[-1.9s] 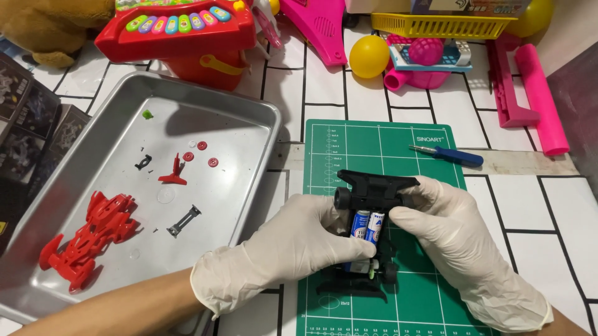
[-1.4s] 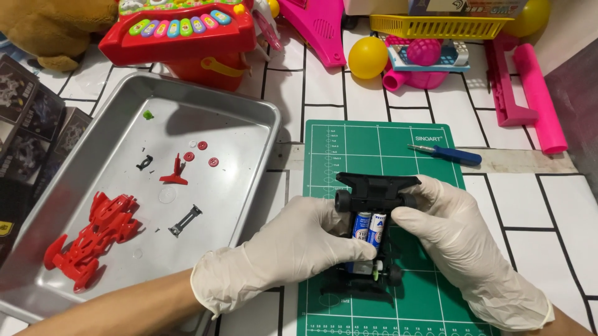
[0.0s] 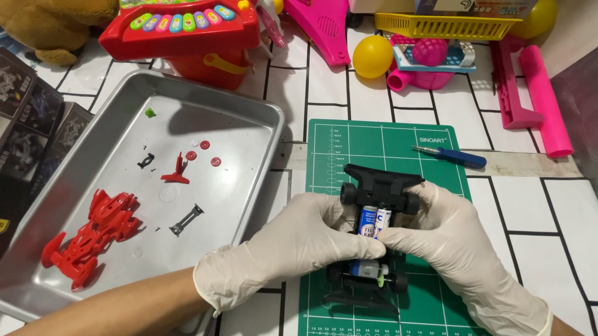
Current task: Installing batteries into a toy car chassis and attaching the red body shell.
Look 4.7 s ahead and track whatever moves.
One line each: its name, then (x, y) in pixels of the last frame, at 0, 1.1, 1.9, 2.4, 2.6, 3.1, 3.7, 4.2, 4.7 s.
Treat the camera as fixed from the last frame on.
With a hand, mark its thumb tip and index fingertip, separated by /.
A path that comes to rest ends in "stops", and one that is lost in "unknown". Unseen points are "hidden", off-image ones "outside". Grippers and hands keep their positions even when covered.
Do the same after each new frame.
black toy car chassis with batteries: (373, 235) (372, 238) (373, 234) (362, 206) (355, 197) (353, 200) (358, 203) (367, 199) (377, 209)
left hand: (385, 251)/(371, 244) (378, 224)/(336, 245) (377, 219)/(336, 241) (368, 208)/(345, 218) (358, 198)/(352, 205) (353, 198)/(331, 211) (357, 203)/(330, 216) (358, 204)/(360, 206) (365, 217)/(376, 205)
right hand: (375, 233)/(379, 192) (370, 248)/(369, 173) (374, 236)/(372, 166) (362, 267)/(364, 207) (354, 259)/(361, 213) (361, 255)/(353, 212) (359, 257)/(359, 219) (368, 235)/(401, 141) (363, 238)/(376, 163)

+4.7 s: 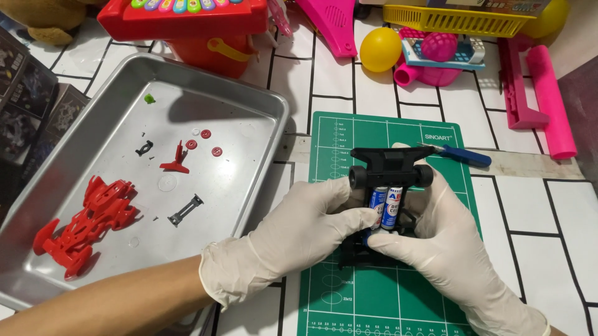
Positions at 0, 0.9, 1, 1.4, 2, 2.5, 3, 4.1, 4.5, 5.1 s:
black toy car chassis with batteries: (384, 207) (373, 202) (373, 202) (377, 202) (378, 200) (378, 203) (381, 203) (379, 194) (364, 183) (354, 199)
left hand: (372, 215)/(383, 203) (364, 205)/(322, 212) (365, 205)/(318, 211) (368, 207)/(366, 211) (369, 205)/(366, 209) (373, 208)/(376, 197) (374, 211)/(379, 195) (373, 201)/(378, 186) (363, 183)/(366, 181) (366, 198)/(361, 190)
right hand: (369, 236)/(384, 160) (364, 244)/(409, 147) (363, 244)/(410, 149) (364, 245)/(423, 150) (354, 249)/(404, 143) (351, 246)/(412, 146) (355, 249)/(416, 147) (375, 226)/(400, 140) (348, 255)/(365, 203) (363, 228)/(351, 213)

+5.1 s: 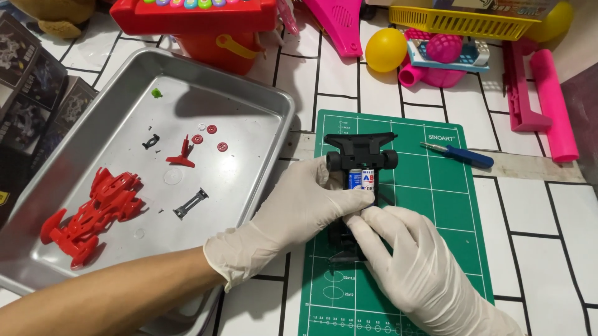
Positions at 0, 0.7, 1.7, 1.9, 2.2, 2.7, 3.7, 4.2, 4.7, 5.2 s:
black toy car chassis with batteries: (360, 196) (360, 201) (375, 204) (374, 202) (372, 201) (370, 199) (381, 197) stops
left hand: (371, 195)/(366, 188) (373, 200)/(359, 196) (385, 214)/(369, 185) (383, 213)/(371, 182) (381, 214)/(370, 189) (381, 210)/(374, 192) (377, 208)/(376, 197) (376, 210)/(373, 200) (376, 211)/(372, 201) (375, 211)/(369, 204)
right hand: (368, 225)/(356, 209) (361, 239)/(357, 215) (358, 238)/(380, 168) (358, 238)/(376, 168) (356, 235)/(360, 186) (397, 208)/(389, 190) (400, 205)/(403, 190) (399, 211)/(399, 189) stops

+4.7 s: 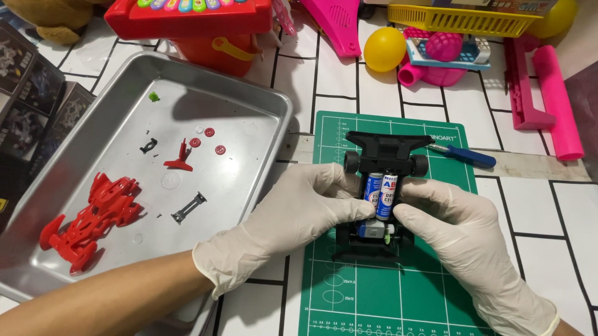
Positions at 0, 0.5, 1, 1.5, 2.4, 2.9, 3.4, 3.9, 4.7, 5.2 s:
black toy car chassis with batteries: (379, 199) (380, 198) (384, 207) (398, 234) (360, 160) (368, 174) (377, 186) (372, 171) (375, 225) (375, 229)
left hand: (375, 211)/(372, 200) (374, 210)/(368, 203) (378, 221)/(367, 216) (385, 246)/(368, 238) (349, 163)/(356, 157) (355, 176)/(364, 172) (361, 189)/(369, 181) (359, 175)/(368, 163) (384, 234)/(375, 218) (385, 239)/(378, 220)
right hand: (397, 214)/(396, 190) (397, 214)/(396, 189) (436, 196)/(410, 162) (436, 205)/(413, 181) (396, 211)/(377, 188) (373, 234)/(372, 222) (372, 244)/(383, 241) (392, 236)/(391, 196) (403, 207)/(402, 181) (395, 209)/(401, 188)

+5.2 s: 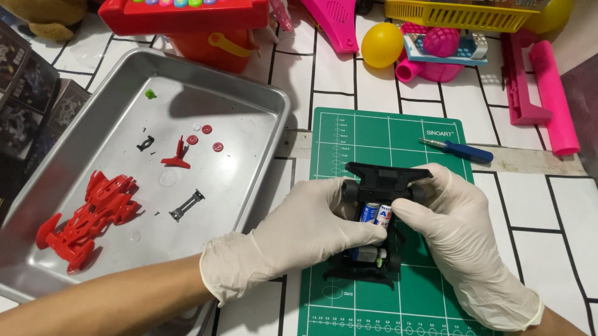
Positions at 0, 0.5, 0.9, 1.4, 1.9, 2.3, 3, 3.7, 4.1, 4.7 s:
black toy car chassis with batteries: (374, 225) (374, 227) (375, 228) (374, 227) (376, 226) (377, 228) (372, 207) (370, 201) stops
left hand: (384, 234)/(376, 215) (382, 235)/(378, 215) (384, 237)/(380, 217) (384, 236)/(377, 219) (384, 238)/(375, 221) (384, 240)/(378, 215) (385, 218)/(381, 190) (382, 211)/(380, 185) stops
right hand: (393, 204)/(399, 184) (387, 200)/(399, 181) (383, 202)/(390, 171) (384, 204)/(392, 174) (388, 205)/(398, 175) (395, 207)/(400, 179) (408, 203)/(410, 151) (404, 204)/(407, 155) stops

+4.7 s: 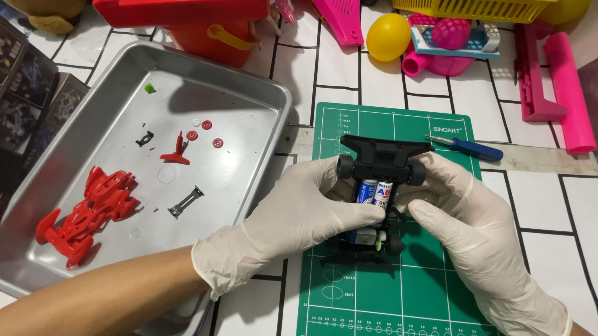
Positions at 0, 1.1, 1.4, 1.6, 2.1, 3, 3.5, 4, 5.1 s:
black toy car chassis with batteries: (373, 202) (372, 202) (372, 203) (373, 203) (382, 226) (385, 238) stops
left hand: (386, 214)/(384, 186) (386, 214)/(382, 184) (385, 215)/(381, 185) (386, 216)/(383, 184) (390, 242)/(378, 220) (391, 253)/(378, 238) stops
right hand: (411, 207)/(413, 158) (412, 207)/(413, 160) (412, 207)/(413, 160) (414, 207)/(413, 161) (420, 206)/(409, 148) (388, 220)/(393, 176) (396, 224)/(391, 175) (399, 225)/(392, 180) (398, 223)/(389, 172)

